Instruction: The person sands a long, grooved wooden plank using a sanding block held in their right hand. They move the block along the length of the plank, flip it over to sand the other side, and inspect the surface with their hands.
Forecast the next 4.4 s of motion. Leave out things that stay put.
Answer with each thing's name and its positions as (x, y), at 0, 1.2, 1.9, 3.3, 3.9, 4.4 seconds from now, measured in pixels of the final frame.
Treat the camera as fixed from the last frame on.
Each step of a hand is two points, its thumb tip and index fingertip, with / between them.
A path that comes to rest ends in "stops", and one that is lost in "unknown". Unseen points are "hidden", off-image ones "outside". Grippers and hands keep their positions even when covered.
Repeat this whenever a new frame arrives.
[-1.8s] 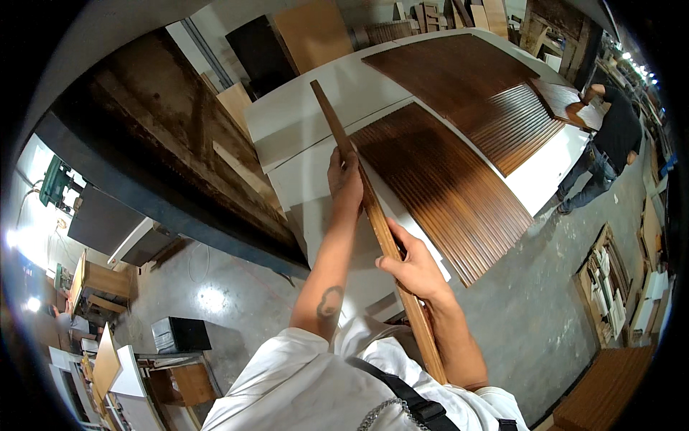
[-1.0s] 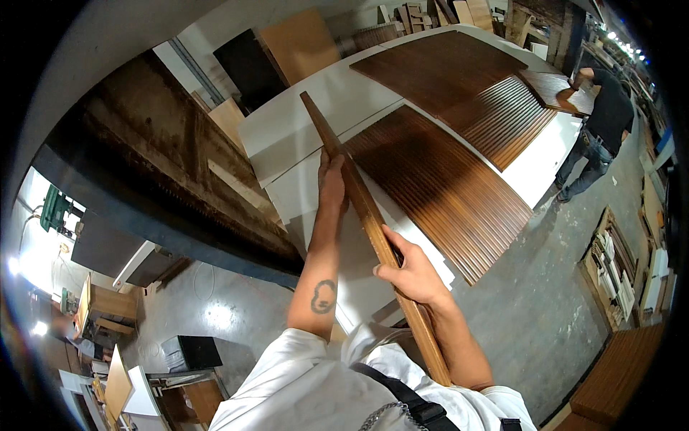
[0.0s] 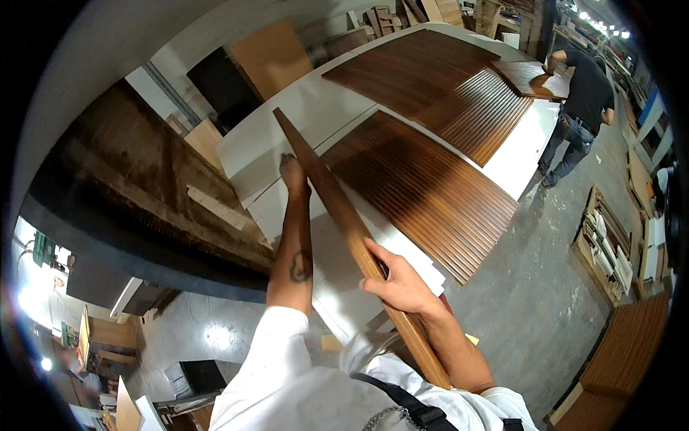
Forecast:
left hand: (283, 148)/(286, 147) (319, 188)/(311, 159) (320, 181)/(315, 164) (319, 181)/(319, 177) (347, 226)/(333, 209) (370, 242)/(343, 220)

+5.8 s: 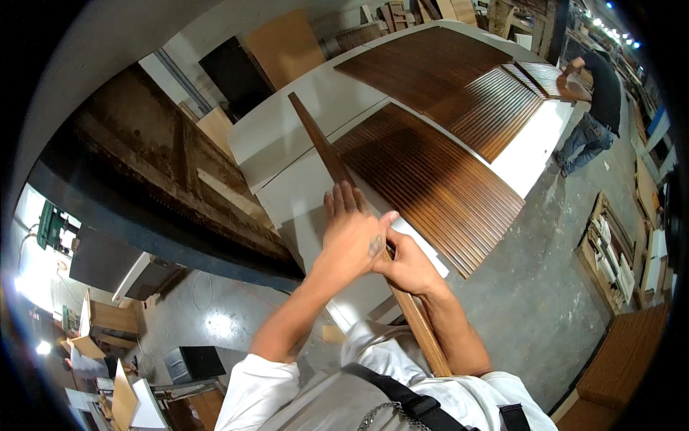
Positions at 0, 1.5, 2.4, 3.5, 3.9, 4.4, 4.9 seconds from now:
long grooved wooden plank: (361, 207) (376, 217) (376, 223) (385, 223) (383, 217) stops
left hand: (390, 215)/(353, 191) (346, 132)/(336, 132) (342, 128)/(333, 126) (350, 125)/(336, 120) (351, 129)/(332, 126) (349, 130)/(327, 130) (348, 128)/(331, 124)
right hand: (365, 261)/(365, 237) (398, 242)/(396, 232) (387, 227)/(386, 211) (374, 189)/(375, 182) (394, 215)/(394, 206) (389, 215)/(390, 202) (386, 208)/(386, 210)

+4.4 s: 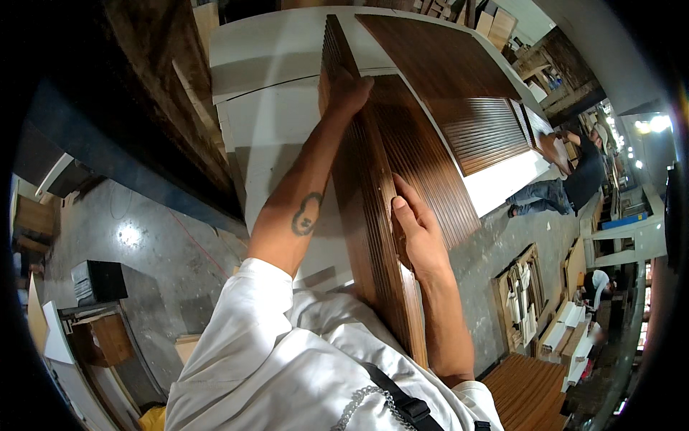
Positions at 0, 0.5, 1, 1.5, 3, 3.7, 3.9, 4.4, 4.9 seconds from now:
left hand: (369, 82)/(340, 71) (371, 80)/(349, 66) (369, 80)/(349, 70) (369, 79)/(350, 71) (377, 78)/(349, 68) (375, 82)/(359, 76) (370, 79)/(351, 73) (384, 81)/(363, 71) (381, 76)/(370, 75)
right hand: (398, 197)/(394, 180) (395, 187)/(387, 187) (397, 192)/(388, 188) (400, 194)/(390, 188) (406, 177)/(401, 184) (397, 195)/(393, 177) (384, 174)/(394, 175) (399, 253)/(416, 215) (393, 183)/(391, 189)

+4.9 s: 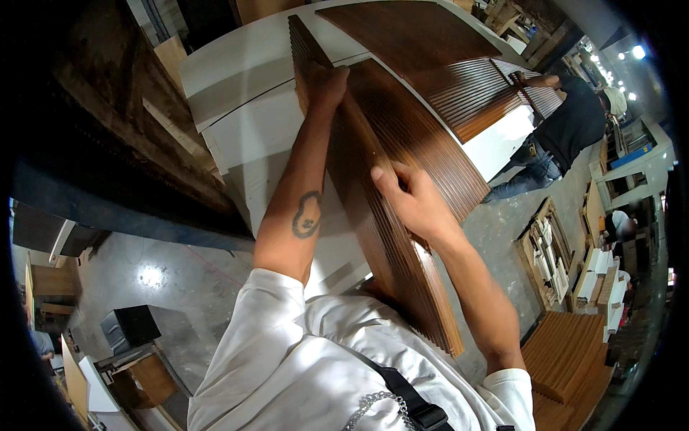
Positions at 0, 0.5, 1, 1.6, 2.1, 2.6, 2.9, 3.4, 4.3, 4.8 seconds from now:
long grooved wooden plank: (363, 178) (362, 180) (355, 179) (359, 178) (357, 181) (365, 183) (367, 188) (376, 196) stops
left hand: (343, 64)/(333, 66) (340, 68)/(326, 67) (337, 67)/(323, 64) (340, 68)/(323, 66) (336, 69)/(315, 61) (339, 66)/(324, 66) (348, 61)/(325, 57) (345, 60)/(326, 59) (350, 64)/(308, 58) (348, 62)/(332, 60)
right hand: (376, 169)/(379, 175) (398, 206)/(393, 194) (369, 162)/(388, 184) (385, 188)/(383, 184) (383, 195)/(380, 190) (384, 194)/(390, 182) (396, 191)/(399, 186) (397, 192)/(407, 182) stops

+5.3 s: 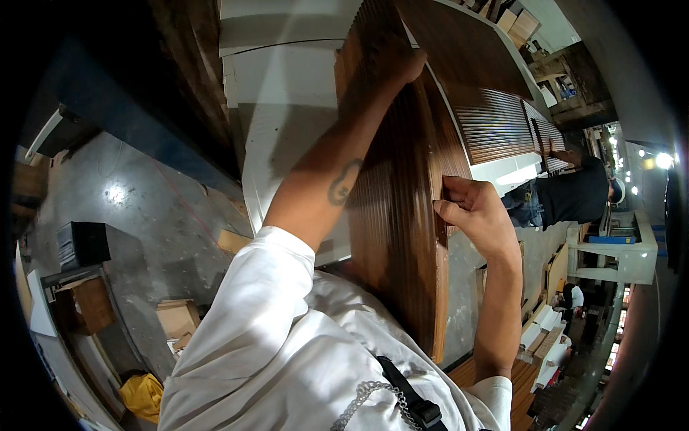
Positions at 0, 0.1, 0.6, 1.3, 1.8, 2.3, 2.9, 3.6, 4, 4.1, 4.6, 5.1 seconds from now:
long grooved wooden plank: (398, 181) (398, 183) (397, 184) (397, 177) (402, 173) (402, 164) (402, 165) (398, 163) (397, 164) (400, 166) (398, 164) (424, 161)
left hand: (425, 52)/(384, 32) (423, 53)/(387, 35) (420, 55)/(381, 28) (418, 48)/(403, 40) (415, 51)/(392, 40) (418, 51)/(393, 41) (418, 47)/(407, 53) (416, 47)/(400, 46) (410, 47)/(388, 39) (416, 51)/(391, 40) (416, 47)/(394, 47) (436, 163)/(399, 107)
right hand: (437, 205)/(440, 182) (437, 207)/(439, 182) (436, 187)/(440, 182) (481, 158)/(475, 149) (452, 211)/(449, 175) (449, 206)/(449, 185) (449, 201)/(449, 176) (452, 194)/(449, 175) (449, 192)/(448, 170) (449, 193)/(449, 172) (447, 195)/(448, 173) (419, 284)/(436, 233)

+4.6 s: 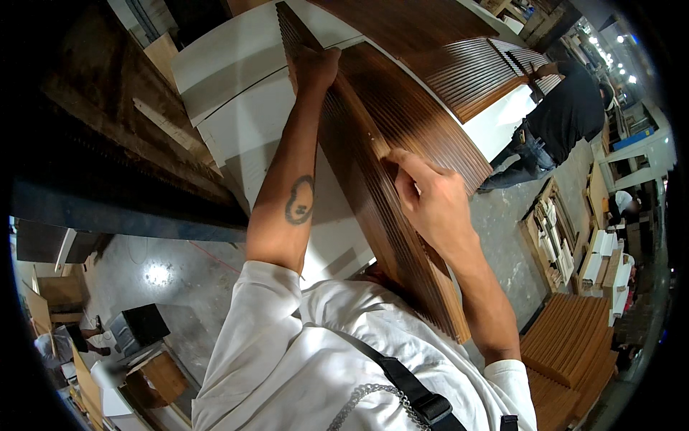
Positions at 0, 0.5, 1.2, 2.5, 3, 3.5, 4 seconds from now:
long grooved wooden plank: (361, 164) (370, 154) (363, 149) (354, 155) (351, 153) (359, 157) (356, 160)
left hand: (336, 49)/(321, 57) (379, 151)/(334, 114) (360, 130)/(319, 111) (347, 140)/(318, 117) (353, 166)/(329, 127) (354, 139)/(317, 110) (352, 120)/(312, 87)
right hand: (404, 176)/(395, 155) (409, 271)/(415, 215) (398, 284)/(405, 223) (393, 281)/(400, 229) (392, 280)/(400, 232) (396, 256)/(402, 210) (383, 242)/(396, 201)

